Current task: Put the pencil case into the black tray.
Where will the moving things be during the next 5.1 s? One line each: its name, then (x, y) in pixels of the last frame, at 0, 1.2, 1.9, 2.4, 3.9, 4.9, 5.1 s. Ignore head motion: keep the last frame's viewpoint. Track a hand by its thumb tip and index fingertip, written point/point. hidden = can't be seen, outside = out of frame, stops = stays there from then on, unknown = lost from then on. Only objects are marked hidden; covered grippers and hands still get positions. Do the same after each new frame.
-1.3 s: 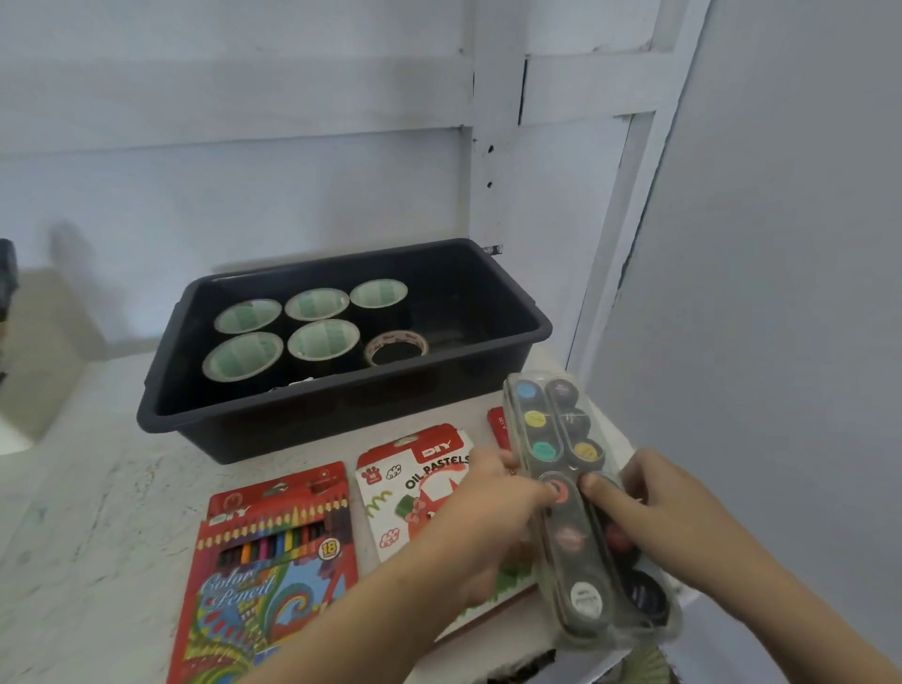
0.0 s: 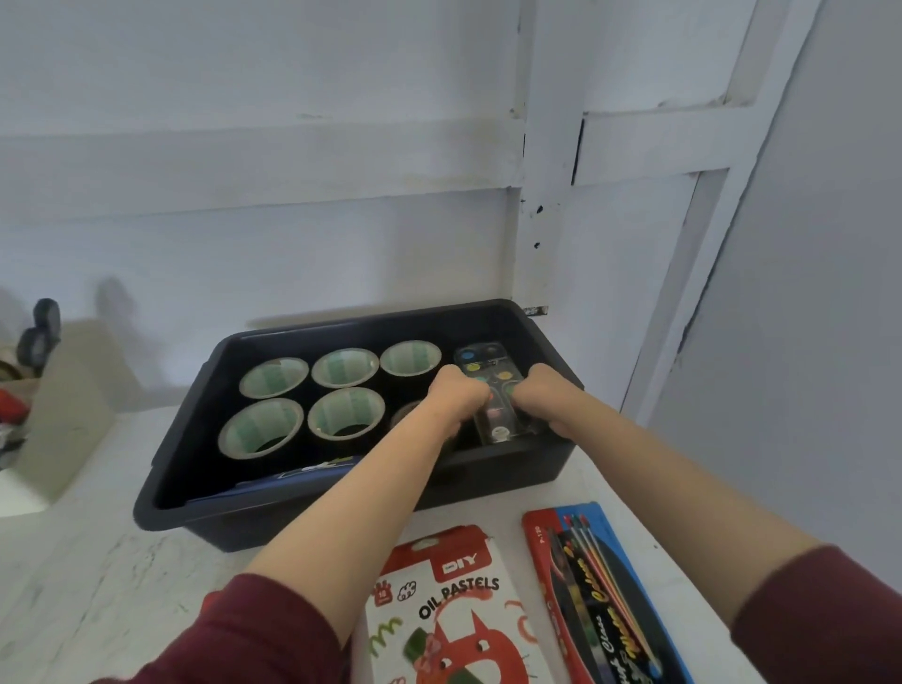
clear watercolor paint case: (493, 395) (497, 426) (497, 426) (497, 426) hidden hidden hidden
red and blue paintbrush pack: (603, 599) outside outside (652, 578) (489, 389) (470, 428) (470, 428)
red colored pencil box: (210, 602) (210, 602) (210, 602) (210, 602) (210, 602) outside outside
left hand: (482, 401)/(474, 388) (598, 627)/(591, 598) (623, 653)/(611, 614) (588, 533)/(575, 490) (487, 407)/(478, 401) outside outside
right hand: (509, 394)/(513, 391) (627, 605)/(671, 643) (630, 600)/(645, 639) (633, 492)/(628, 535) (494, 405)/(520, 382) outside outside

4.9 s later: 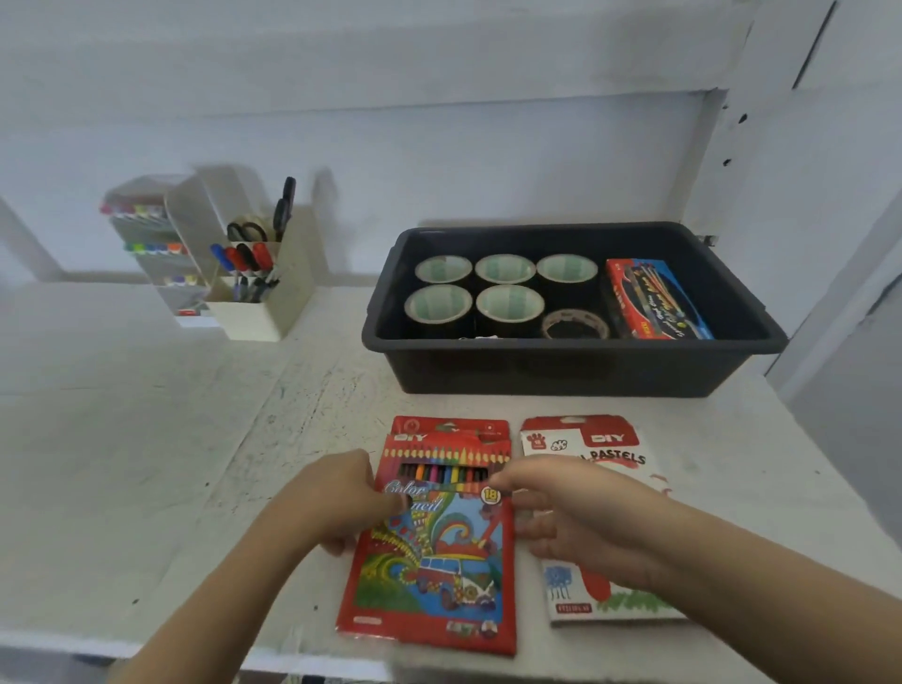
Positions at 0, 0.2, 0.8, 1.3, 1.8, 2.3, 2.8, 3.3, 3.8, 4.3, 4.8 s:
red colored pencil box: (438, 525) (431, 530) (486, 461) (657, 278) (664, 288) (703, 291) stops
white oil pastels box: (599, 508) (599, 508) (599, 508) (599, 508) (599, 508) (599, 508) (608, 521) (649, 352) (638, 282) (629, 306) (618, 311)
black plastic tray: (567, 310) (567, 310) (567, 310) (567, 310) (567, 310) (567, 310) (567, 310) (567, 310) (567, 310) (567, 310) (570, 292)
left hand: (410, 494)/(377, 492) (407, 483)/(382, 501) (454, 408)/(454, 394) (586, 306)/(591, 283) (610, 321)/(605, 309) (624, 334)/(625, 336) (572, 486)/(560, 478) (595, 309)/(578, 314) (616, 278)/(604, 272) (612, 290)/(604, 285) (418, 310)/(393, 296)
right hand: (478, 483)/(475, 492) (470, 483)/(472, 481) (516, 464)/(513, 463) (699, 288)/(710, 281) (682, 315)/(694, 306) (666, 329)/(677, 337) (637, 454)/(653, 488) (757, 328)/(765, 334) (705, 262)/(695, 265) (675, 300)/(684, 290) (718, 295)/(732, 314)

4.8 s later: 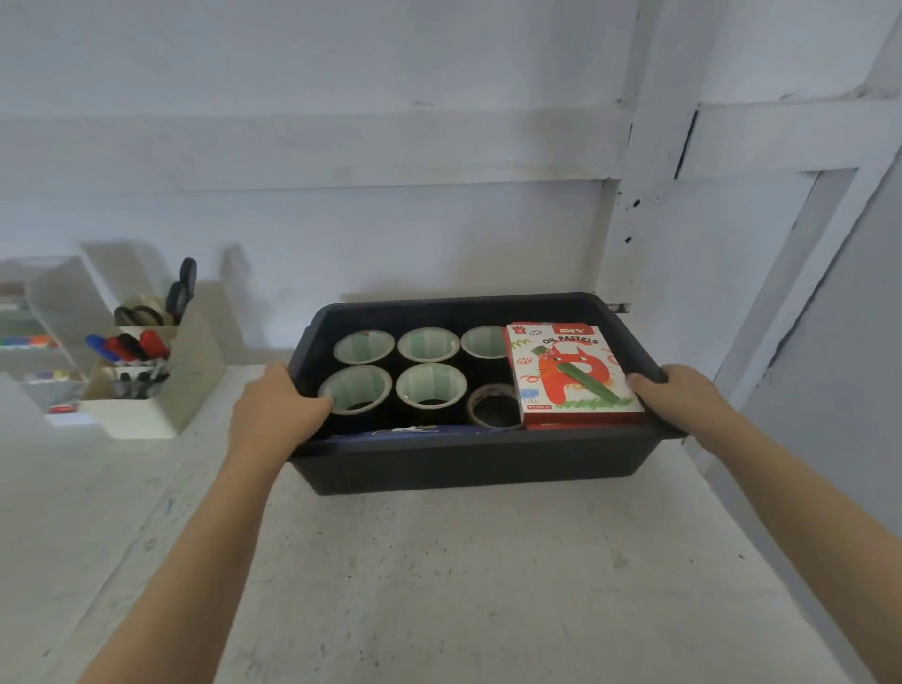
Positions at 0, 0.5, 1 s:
black plastic tray: (472, 395) (419, 390) (326, 392)
left hand: (326, 401)/(300, 386) (253, 425)/(259, 404) (180, 418)/(179, 398)
right hand: (628, 371)/(644, 386) (603, 372)/(608, 391) (531, 374)/(538, 393)

